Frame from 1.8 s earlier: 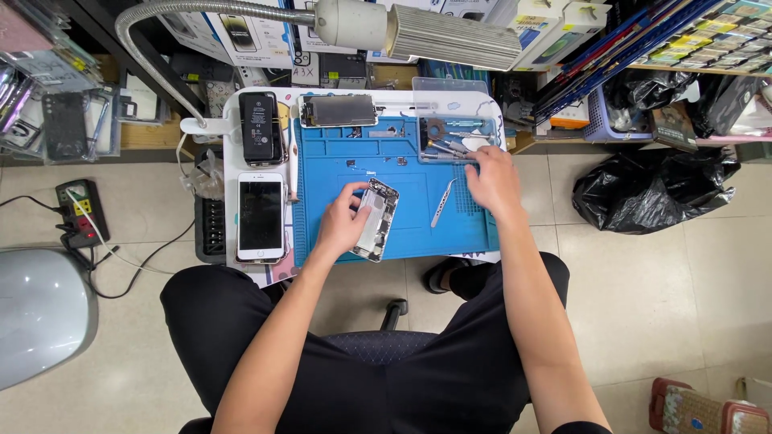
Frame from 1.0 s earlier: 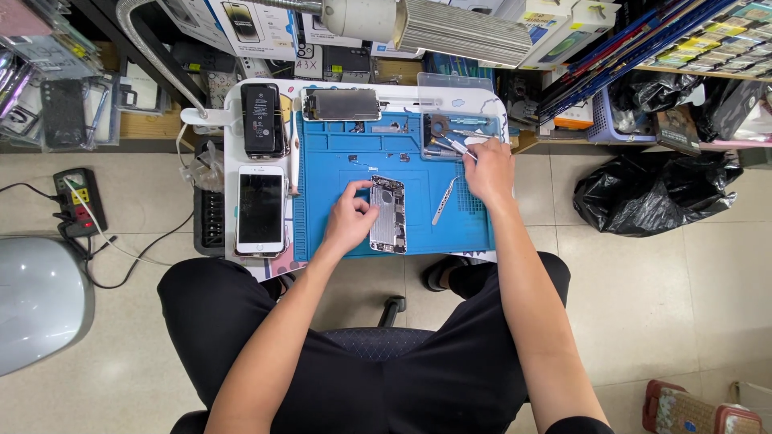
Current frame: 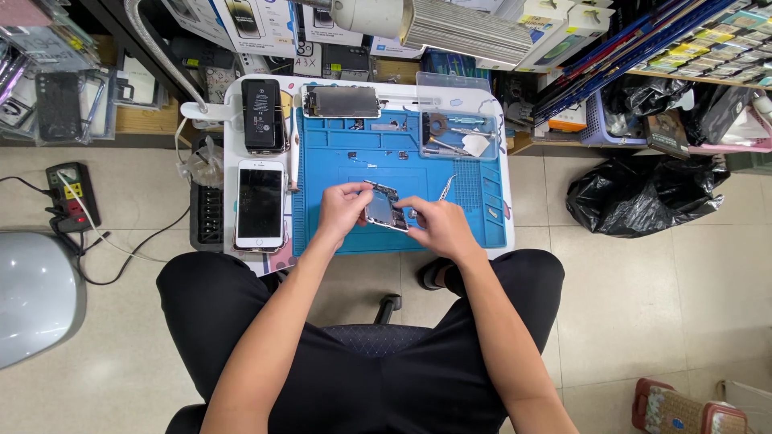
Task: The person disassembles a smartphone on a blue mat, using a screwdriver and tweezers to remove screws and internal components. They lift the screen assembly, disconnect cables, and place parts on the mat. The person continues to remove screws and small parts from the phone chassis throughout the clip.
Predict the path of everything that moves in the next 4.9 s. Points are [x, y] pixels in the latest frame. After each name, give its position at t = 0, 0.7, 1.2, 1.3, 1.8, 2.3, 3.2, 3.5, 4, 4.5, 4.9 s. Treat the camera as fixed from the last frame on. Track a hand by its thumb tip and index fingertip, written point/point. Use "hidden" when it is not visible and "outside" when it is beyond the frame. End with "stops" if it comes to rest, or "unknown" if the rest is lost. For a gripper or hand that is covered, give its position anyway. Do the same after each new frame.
opened phone chassis: [385, 207] [388, 193] [381, 188] [381, 189] [379, 181] [387, 182] stops
silver precision screwdriver: [414, 215] [422, 198] [428, 185] [423, 188] [418, 188] [415, 193] [409, 191] [405, 193] [397, 192] stops
left hand: [369, 196]/[370, 188] [403, 207]/[393, 167] [378, 182]/[384, 173] [378, 191]/[383, 180] [367, 199]/[365, 184] [370, 194]/[373, 183] [371, 195]/[375, 183] [371, 195]/[375, 184] [372, 195]/[374, 183] [370, 194]/[376, 186] [370, 195]/[377, 189]
right hand: [413, 228]/[401, 206] [386, 209]/[385, 197] [423, 184]/[412, 195] [414, 189]/[410, 198] [408, 196]/[413, 196] [406, 194]/[409, 195] [397, 190]/[401, 192] [396, 192]/[402, 195] [387, 193]/[397, 194] [391, 191]/[395, 183] [391, 193]/[389, 185]

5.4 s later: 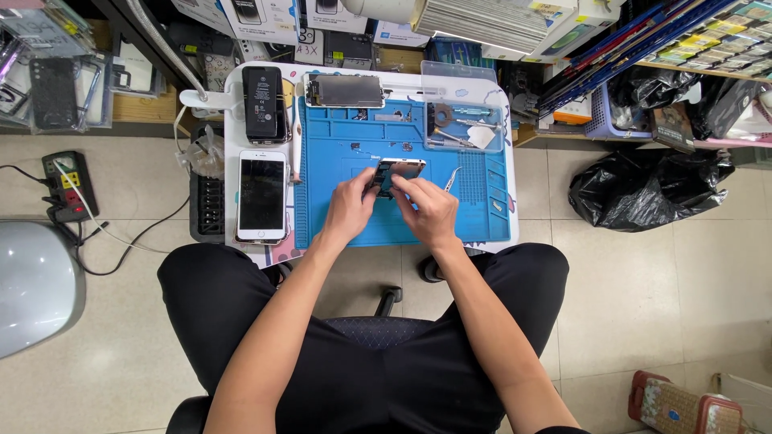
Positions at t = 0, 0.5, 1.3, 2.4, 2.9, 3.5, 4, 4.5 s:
silver precision screwdriver: [396, 183] [401, 178] [406, 178] [406, 177] [405, 177] [407, 180] [425, 186] [479, 143]
right hand: [397, 183]/[392, 180] [403, 180]/[400, 175] [407, 181]/[405, 172] [406, 179]/[404, 172] [408, 181]/[402, 171] [406, 180]/[405, 173] [427, 178]/[431, 168] [500, 143]/[505, 138]

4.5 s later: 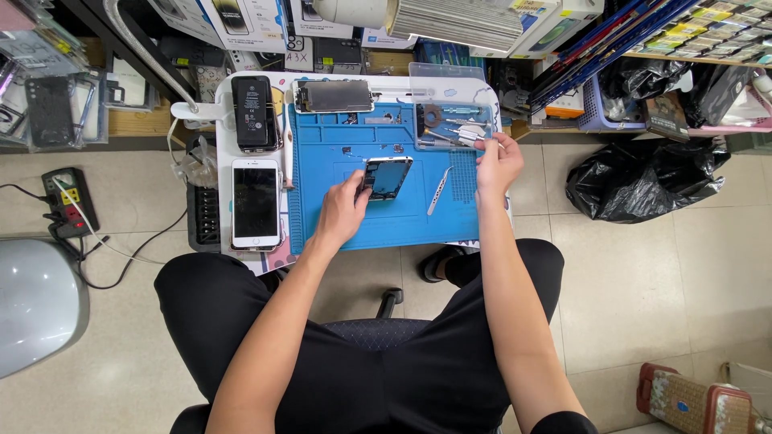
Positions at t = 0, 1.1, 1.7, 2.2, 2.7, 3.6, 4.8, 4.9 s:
silver precision screwdriver: [468, 141] [452, 131] stops
metal tweezers: [439, 190] [441, 183] [426, 192] [439, 194] [447, 194] [420, 200] [414, 201] [414, 201]
right hand: [489, 140]/[493, 135] [427, 191]/[436, 193] [433, 207]/[427, 200] [437, 192]/[434, 187] [426, 195]/[426, 189] [395, 199]/[396, 198] stops

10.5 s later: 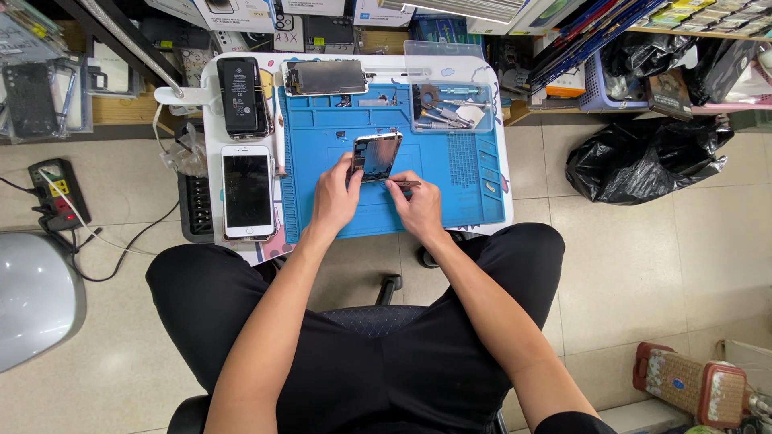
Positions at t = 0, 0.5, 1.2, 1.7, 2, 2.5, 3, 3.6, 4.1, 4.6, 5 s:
metal tweezers: [404, 183] [405, 183] [404, 183] [406, 182] [404, 182] [407, 181] [395, 191] stops
right hand: [391, 182]/[390, 183] [390, 181]/[389, 183] [390, 182]/[390, 182] [390, 181]/[390, 182] [390, 182]/[389, 183] [393, 180]/[393, 182] [378, 192]/[379, 191] stops

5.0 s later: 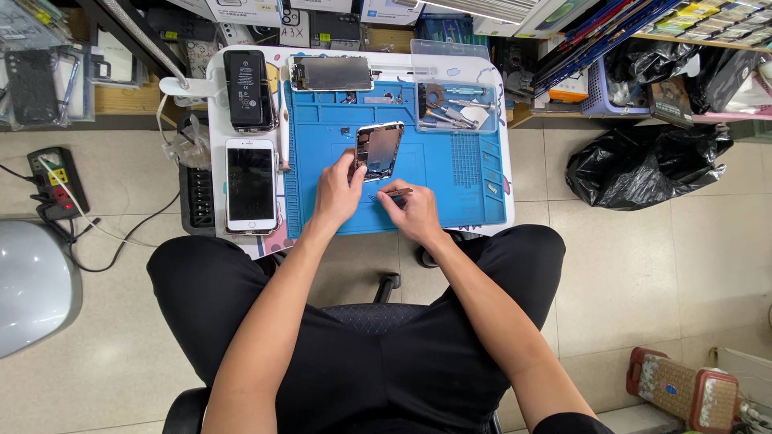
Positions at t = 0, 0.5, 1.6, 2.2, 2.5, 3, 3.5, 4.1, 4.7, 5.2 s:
opened phone chassis: [379, 151] [379, 151] [318, 116] [327, 116] [329, 116] [314, 112] [322, 115] [337, 130] [395, 188] [372, 218]
metal tweezers: [396, 193] [397, 192] [383, 153] [371, 147] [368, 146] [366, 148] [366, 147] [402, 167] [447, 187] [418, 199]
left hand: [363, 166]/[364, 164] [363, 166]/[365, 162] [310, 139]/[311, 132] [317, 139]/[319, 130] [319, 140]/[320, 130] [307, 136]/[305, 128] [313, 139]/[312, 128] [351, 153]/[343, 142] [387, 178]/[383, 171] [387, 186]/[387, 178]
right hand: [382, 193]/[381, 194] [382, 193]/[381, 192] [361, 152]/[359, 155] [351, 143]/[349, 148] [350, 144]/[349, 148] [347, 145]/[347, 146] [347, 145]/[347, 144] [388, 158]/[386, 148] [424, 184]/[419, 176] [397, 202]/[392, 192]

